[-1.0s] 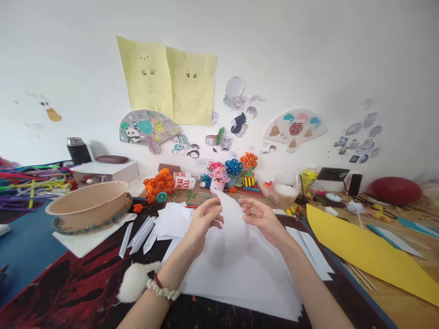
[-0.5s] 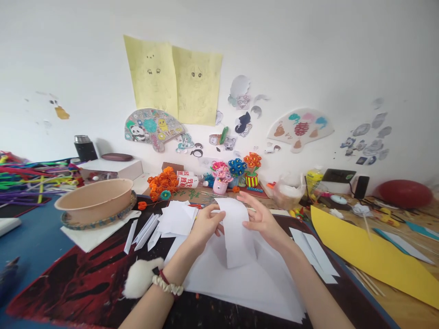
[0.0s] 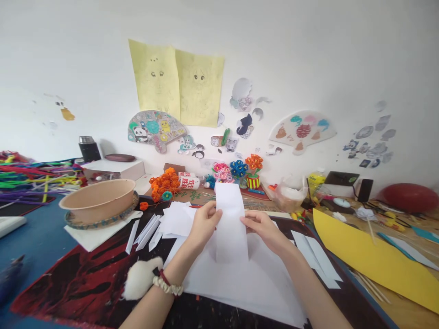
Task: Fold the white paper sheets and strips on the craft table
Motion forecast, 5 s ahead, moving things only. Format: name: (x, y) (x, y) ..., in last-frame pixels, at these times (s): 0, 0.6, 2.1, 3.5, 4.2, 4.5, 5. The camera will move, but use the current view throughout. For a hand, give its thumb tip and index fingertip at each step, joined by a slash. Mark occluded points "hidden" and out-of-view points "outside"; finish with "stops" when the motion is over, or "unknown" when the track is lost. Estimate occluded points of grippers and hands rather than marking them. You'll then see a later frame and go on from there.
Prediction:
wide white paper strip: (231, 223) (238, 235) (217, 199) (227, 209) (227, 211) (226, 210) (239, 214)
small white paper slip: (301, 243) (301, 243) (301, 243) (301, 243) (303, 247) (299, 233) (264, 197)
left hand: (224, 212)/(225, 209) (214, 214)/(212, 208) (193, 192)/(189, 192) (208, 211)/(204, 218) (204, 208)/(204, 214) (205, 207)/(204, 213) (217, 211)/(213, 217)
right hand: (241, 218)/(233, 217) (245, 220)/(237, 223) (240, 218)/(240, 212) (244, 209)/(243, 209) (296, 236)/(301, 235) (296, 221)/(296, 219) (276, 203)/(279, 201)

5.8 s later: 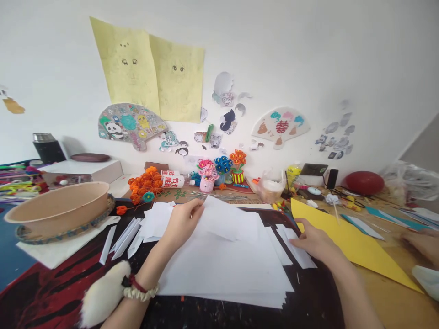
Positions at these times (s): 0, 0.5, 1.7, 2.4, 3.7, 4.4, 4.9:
wide white paper strip: (229, 219) (225, 206) (236, 221) (239, 226) (221, 222) (228, 230) (225, 222)
small white paper slip: (292, 238) (295, 223) (258, 225) (259, 236) (239, 230) (230, 217) (233, 210)
left hand: (202, 209)/(204, 213) (196, 204)/(200, 204) (218, 220)/(217, 228) (223, 232)/(220, 224) (200, 216)/(210, 216) (218, 224)/(221, 221) (213, 210)/(213, 217)
right hand: (295, 239)/(295, 224) (291, 218)/(286, 209) (248, 223)/(256, 229) (264, 242)/(270, 242) (238, 235)/(240, 229) (234, 223)/(230, 212) (242, 210)/(242, 202)

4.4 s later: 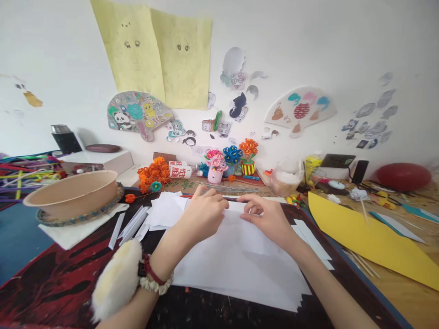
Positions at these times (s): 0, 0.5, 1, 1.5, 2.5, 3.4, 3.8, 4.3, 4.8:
wide white paper strip: (235, 222) (232, 214) (229, 219) (224, 219) (224, 217) (245, 253) (244, 255) stops
small white paper slip: (237, 209) (241, 201) (241, 204) (240, 202) (239, 203) (238, 206) (233, 222) (231, 224) (230, 226)
left hand: (224, 215)/(228, 213) (219, 201)/(218, 208) (232, 202)/(231, 209) (234, 199)/(241, 196) (240, 205)/(237, 201) (244, 207)/(237, 215) (231, 213)/(220, 230) (224, 212)/(227, 211) (221, 212)/(225, 212)
right hand: (241, 215)/(237, 204) (251, 202)/(251, 193) (248, 204)/(251, 205) (248, 204)/(245, 204) (247, 206)/(246, 206) (255, 198)/(246, 200) (239, 211)/(235, 211) (237, 216)/(232, 207) (235, 219)/(231, 208)

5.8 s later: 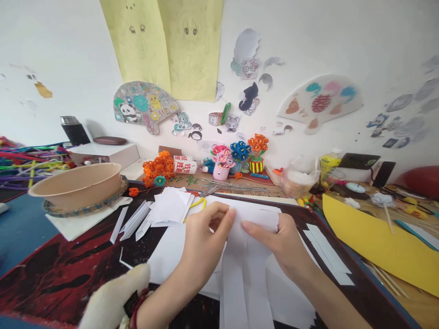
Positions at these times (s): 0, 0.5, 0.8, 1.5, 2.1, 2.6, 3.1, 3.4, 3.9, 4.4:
wide white paper strip: (247, 263) (247, 263) (248, 264) (248, 264) (247, 265) (246, 265) (247, 266) (245, 266) (254, 264) (258, 262)
small white paper slip: (237, 230) (238, 230) (238, 231) (239, 231) (238, 231) (238, 232) (238, 232) (238, 232) (240, 243) (243, 245)
left hand: (236, 211)/(236, 220) (238, 212)/(238, 223) (237, 212)/(239, 224) (235, 212)/(239, 225) (234, 213)/(238, 224) (237, 214)/(239, 223) (238, 213)/(239, 222) (238, 212)/(240, 222) (261, 242)/(245, 254) (259, 247)/(240, 255)
right hand: (244, 223)/(237, 209) (247, 222)/(241, 211) (246, 221)/(242, 208) (247, 220)/(241, 210) (247, 221)/(240, 210) (247, 221)/(242, 208) (243, 223)/(239, 210) (244, 224)/(240, 211) (255, 213)/(254, 206) (260, 207)/(261, 203)

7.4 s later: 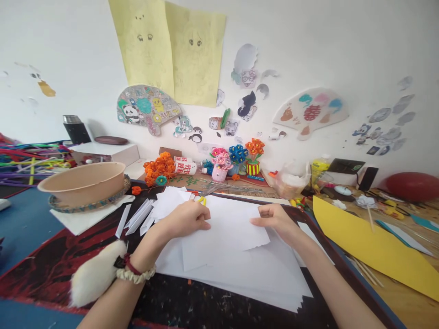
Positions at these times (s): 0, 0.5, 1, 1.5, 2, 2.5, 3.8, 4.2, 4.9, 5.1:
wide white paper strip: (226, 233) (229, 225) (228, 221) (228, 223) (232, 236) (232, 238) (226, 241) (227, 243) (241, 219) (242, 219)
small white paper slip: hidden hidden hidden hidden (228, 226) (233, 227) (228, 227) (230, 227) (224, 205) (225, 205)
left hand: (207, 226)/(201, 228) (198, 218)/(198, 216) (197, 210)/(195, 211) (197, 211)/(195, 214) (193, 218)/(196, 221) (227, 235)/(228, 231) (227, 226)/(222, 229) (230, 226)/(224, 230) (209, 199)/(213, 201) (211, 200)/(211, 198)
right hand: (251, 222)/(252, 223) (254, 218)/(257, 218) (256, 215)/(259, 216) (255, 217)/(265, 221) (255, 230)/(258, 232) (255, 232)/(264, 232) (252, 232)/(263, 232) (249, 224)/(252, 229) (268, 205)/(269, 205) (268, 204)/(270, 204)

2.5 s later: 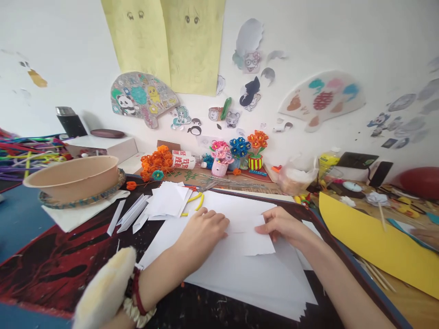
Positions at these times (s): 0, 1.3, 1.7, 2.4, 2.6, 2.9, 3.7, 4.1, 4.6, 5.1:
wide white paper strip: (230, 238) (223, 242) (224, 245) (239, 219) (241, 219) (241, 217) (243, 217) (242, 214) (237, 211) (236, 211)
small white paper slip: (232, 226) (226, 226) (228, 227) (221, 203) (222, 204) (223, 202) (223, 199) (222, 197) hidden hidden
left hand: (225, 234)/(226, 230) (225, 225)/(219, 228) (227, 226)/(221, 230) (204, 196)/(208, 199) (207, 198)/(206, 196) (211, 214)/(210, 189) (211, 207)/(214, 187) (207, 200)/(207, 191) (202, 192)/(195, 196) (200, 190)/(189, 200)
right hand: (256, 232)/(265, 232) (251, 233)/(264, 233) (248, 225)/(252, 230) (271, 204)/(271, 204) (271, 203)/(273, 203) (272, 202)/(273, 205) (275, 202)/(276, 203) (275, 202)/(275, 205) stops

